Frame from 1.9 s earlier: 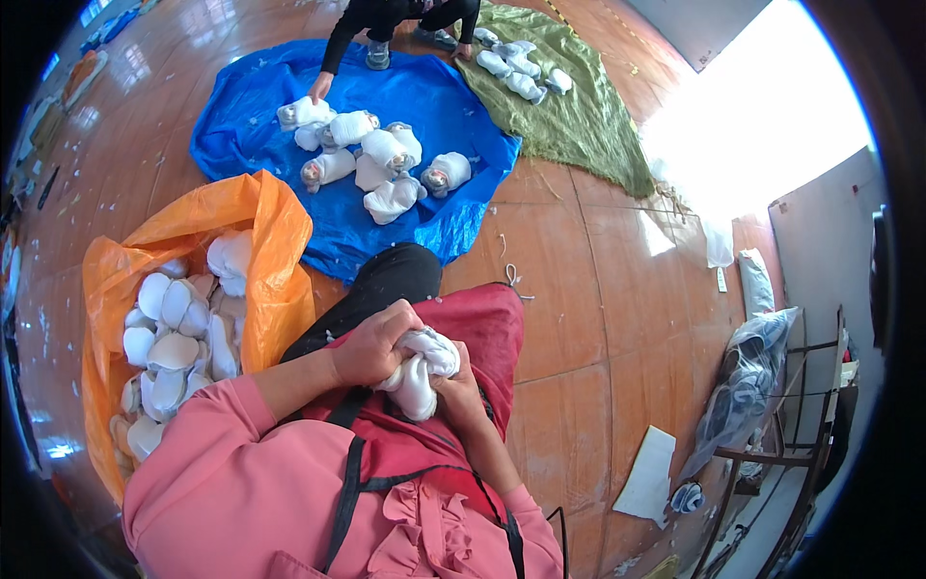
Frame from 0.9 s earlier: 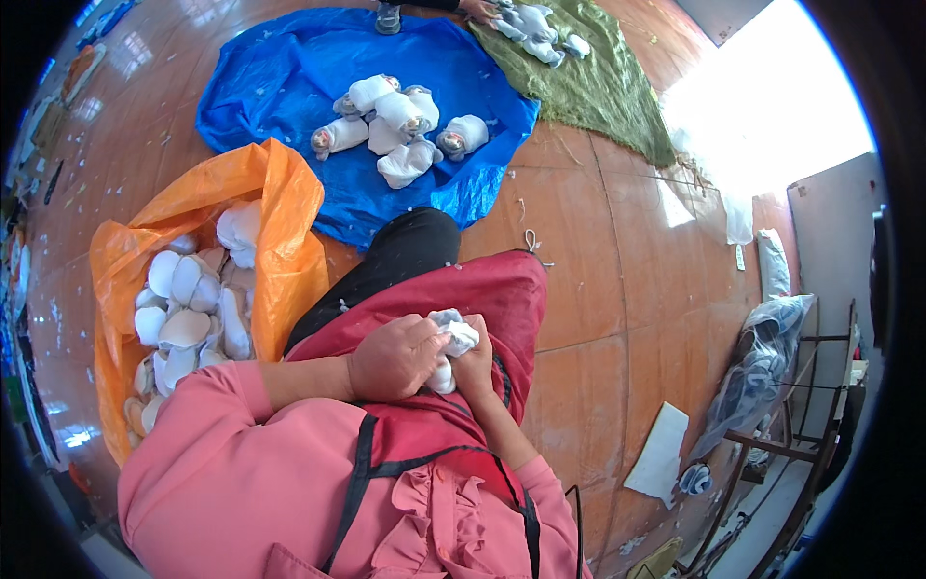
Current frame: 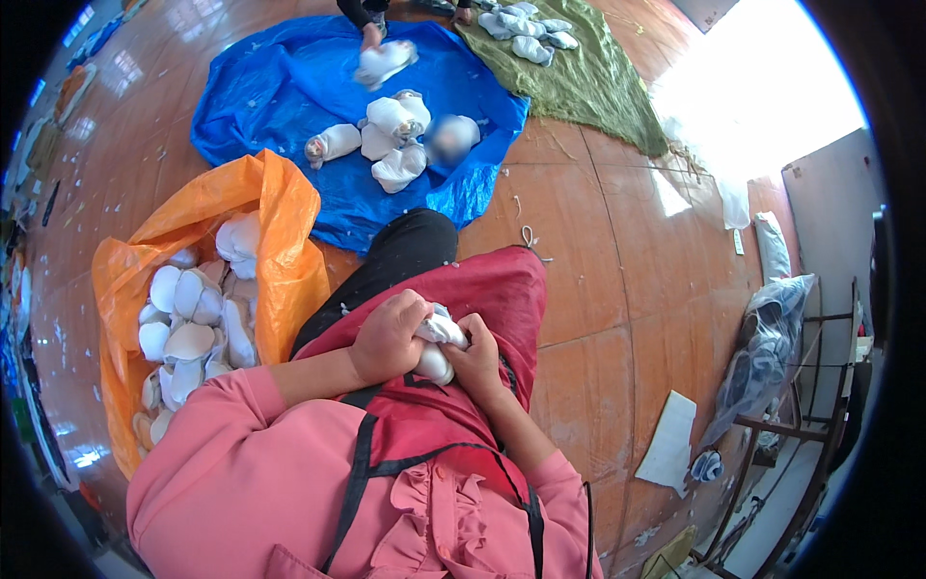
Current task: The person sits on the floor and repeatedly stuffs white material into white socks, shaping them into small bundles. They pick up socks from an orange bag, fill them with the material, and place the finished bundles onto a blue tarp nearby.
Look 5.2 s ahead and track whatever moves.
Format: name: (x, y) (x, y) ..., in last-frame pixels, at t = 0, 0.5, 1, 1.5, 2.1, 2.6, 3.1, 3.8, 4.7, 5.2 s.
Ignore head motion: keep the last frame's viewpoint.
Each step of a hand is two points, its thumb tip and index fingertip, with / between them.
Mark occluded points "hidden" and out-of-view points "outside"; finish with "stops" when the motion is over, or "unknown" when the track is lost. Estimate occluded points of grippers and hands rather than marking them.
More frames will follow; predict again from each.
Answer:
white and grey sock bundle: (438, 340) (441, 350) (435, 356) (440, 363) (437, 365) (442, 367) (442, 357) (454, 343) (465, 354) (437, 315)
left hand: (427, 331)/(429, 316) (427, 343)/(427, 337) (417, 344)/(422, 335) (429, 360)/(434, 350) (435, 357)/(434, 336) (437, 353)/(440, 340) (441, 349)/(433, 325) (466, 380)/(455, 341) (470, 327)/(457, 296) (439, 293)/(427, 263)
right hand: (444, 340)/(456, 334) (448, 349)/(455, 324) (448, 360)/(442, 331) (446, 368)/(447, 343) (451, 363)/(445, 344) (448, 363)/(452, 347) (452, 357)/(464, 346) (445, 322)/(449, 322) (462, 319)/(457, 320) (419, 339)/(442, 309)

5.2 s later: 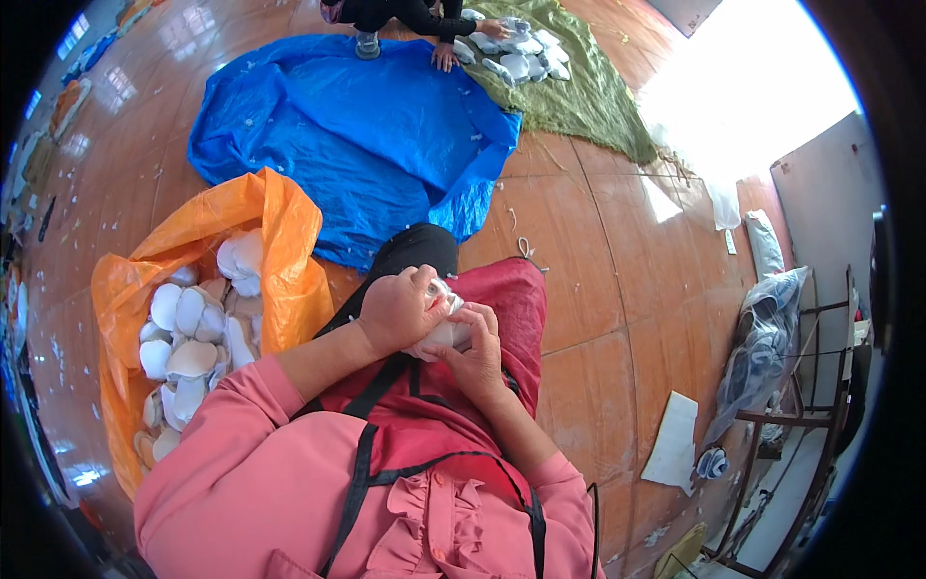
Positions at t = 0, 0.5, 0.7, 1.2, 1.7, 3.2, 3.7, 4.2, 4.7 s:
white and grey sock bundle: (443, 324) (437, 314) (437, 311) (424, 325) (426, 341) (436, 326) (435, 337) (436, 351) (437, 347)
left hand: (444, 303)/(431, 275) (441, 282)/(436, 282) (431, 284)/(421, 280) (424, 297)/(422, 300) (417, 314)/(421, 318) (447, 305)/(438, 284) (441, 301)/(446, 291) (447, 336)/(451, 311) (439, 299)/(461, 289)
right hand: (426, 348)/(448, 318) (449, 334)/(461, 327) (431, 338)/(453, 324) (432, 347)/(442, 342) (449, 375)/(457, 369) (441, 321)/(444, 330) (462, 347)/(459, 362) (455, 350)/(469, 331) (474, 341)/(482, 307)

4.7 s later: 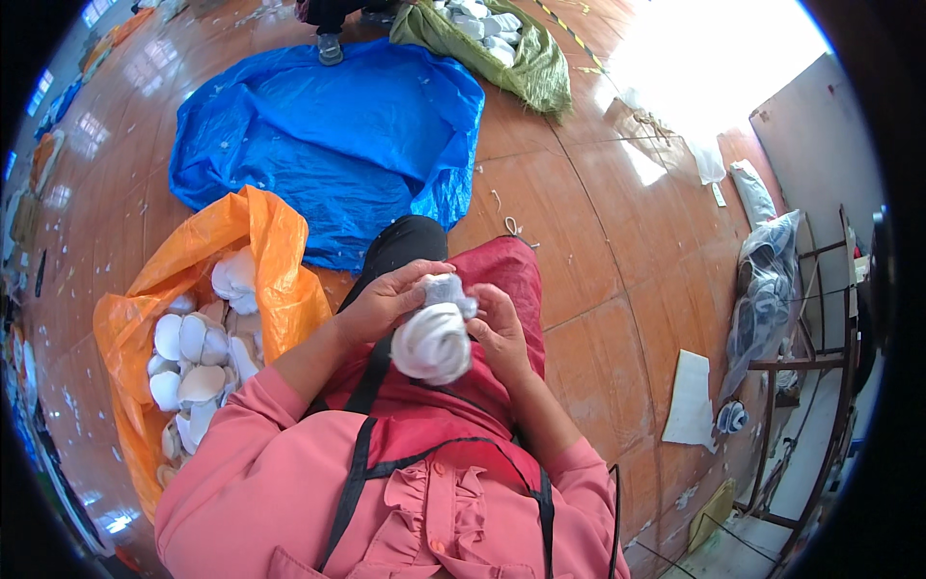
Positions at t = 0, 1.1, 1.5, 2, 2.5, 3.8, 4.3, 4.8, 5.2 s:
white and grey sock bundle: (434, 333) (452, 355) (454, 338) (452, 346) (461, 336) (452, 343) (440, 320) (437, 317) (439, 312)
left hand: (429, 285)/(450, 272) (445, 342)/(443, 321) (445, 319)/(439, 314) (440, 336)/(442, 326) (452, 321)/(453, 310) (456, 335)/(459, 307) (453, 290)/(446, 281) (453, 289)/(441, 276) (450, 283)/(439, 270)
right hand: (470, 322)/(474, 288) (461, 314)/(460, 304) (468, 302)/(470, 292) (469, 306)/(468, 297) (487, 296)/(484, 284) (468, 347)/(468, 319) (446, 337)/(461, 304) (449, 330)/(458, 309) (451, 316)/(457, 299)

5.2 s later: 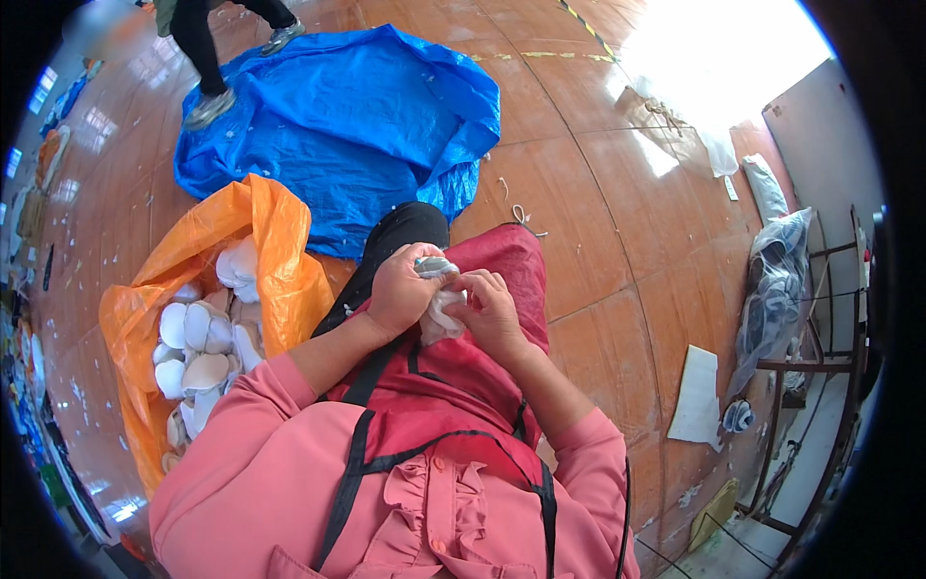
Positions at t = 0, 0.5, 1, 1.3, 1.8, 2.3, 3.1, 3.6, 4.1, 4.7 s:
white and grey sock bundle: (440, 303) (434, 301) (436, 301) (430, 297) (437, 326) (444, 338) (436, 319) (433, 314) (433, 320) (432, 311)
left hand: (451, 272)/(440, 259) (441, 250)/(438, 256) (441, 256)/(435, 253) (422, 245)/(434, 256) (441, 320)/(460, 268) (427, 341)/(440, 316) (441, 292)/(434, 286) stops
right hand: (452, 306)/(458, 289) (453, 302)/(458, 294) (445, 328)/(454, 298) (442, 329)/(456, 304) (453, 342)/(458, 327) (461, 319)/(453, 311) (445, 314)/(448, 300) (451, 307)/(455, 295) (444, 311)/(453, 301) (452, 327)/(459, 317)

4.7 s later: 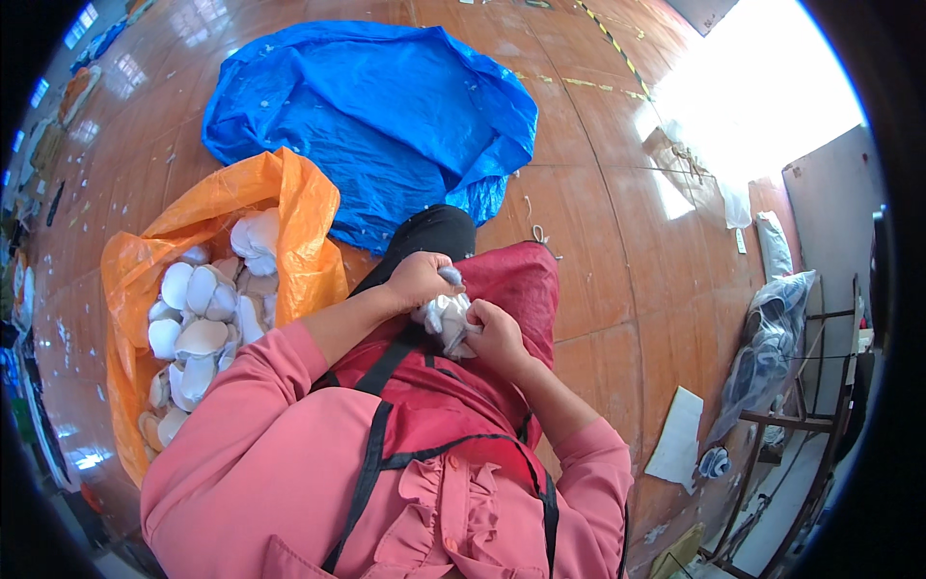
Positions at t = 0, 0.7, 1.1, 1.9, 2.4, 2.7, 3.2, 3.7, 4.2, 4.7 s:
white and grey sock bundle: (449, 314) (448, 305) (454, 326) (461, 354) (447, 355) (446, 355) (451, 354) (442, 347) (441, 341) (436, 315)
left hand: (460, 292)/(452, 287) (459, 271)/(457, 267) (455, 303)/(464, 286) (443, 354)/(445, 324) (426, 356)/(436, 337) (444, 357)/(454, 336) (453, 352)/(456, 330) (445, 325)/(442, 327) (436, 310)/(431, 312) (443, 280)/(439, 289)
right hand: (465, 333)/(473, 324) (462, 332)/(483, 323) (468, 335)/(486, 320) (480, 377)/(489, 347) (451, 364)/(467, 347) (444, 359)/(460, 347) (459, 362)/(466, 349) (449, 348)/(462, 340) (451, 340)/(460, 334) (450, 335)/(462, 311)

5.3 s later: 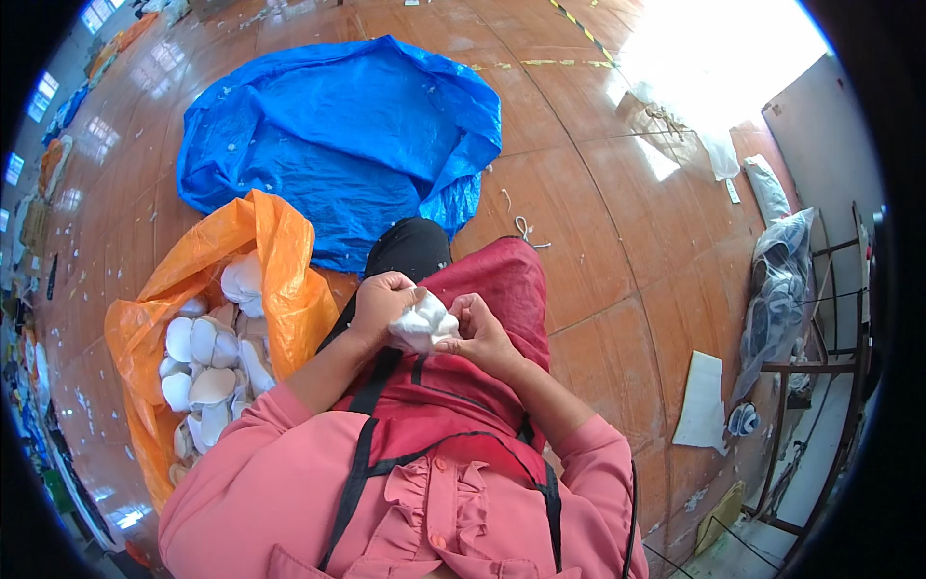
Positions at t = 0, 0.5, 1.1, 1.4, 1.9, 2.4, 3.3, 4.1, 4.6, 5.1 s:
white and grey sock bundle: (424, 321) (424, 310) (432, 305) (436, 304) (420, 318) (412, 326) (441, 304) (443, 321) (426, 362) (424, 356)
left hand: (424, 289)/(419, 295) (427, 279)/(420, 288) (417, 277)/(416, 282) (420, 278)/(416, 286) (414, 321)/(406, 315) (411, 343)/(421, 313) (418, 319)/(435, 296) (427, 335)/(425, 318) (418, 362)/(424, 343) (415, 358)/(423, 339)
right hand: (436, 346)/(450, 313) (438, 320)/(453, 298) (444, 323)/(456, 304) (435, 317)/(455, 300) (431, 331)/(444, 312) (419, 335)/(437, 326) (455, 337)/(463, 295) (459, 335)/(470, 304) (435, 367)/(437, 334) (433, 359)/(435, 331)

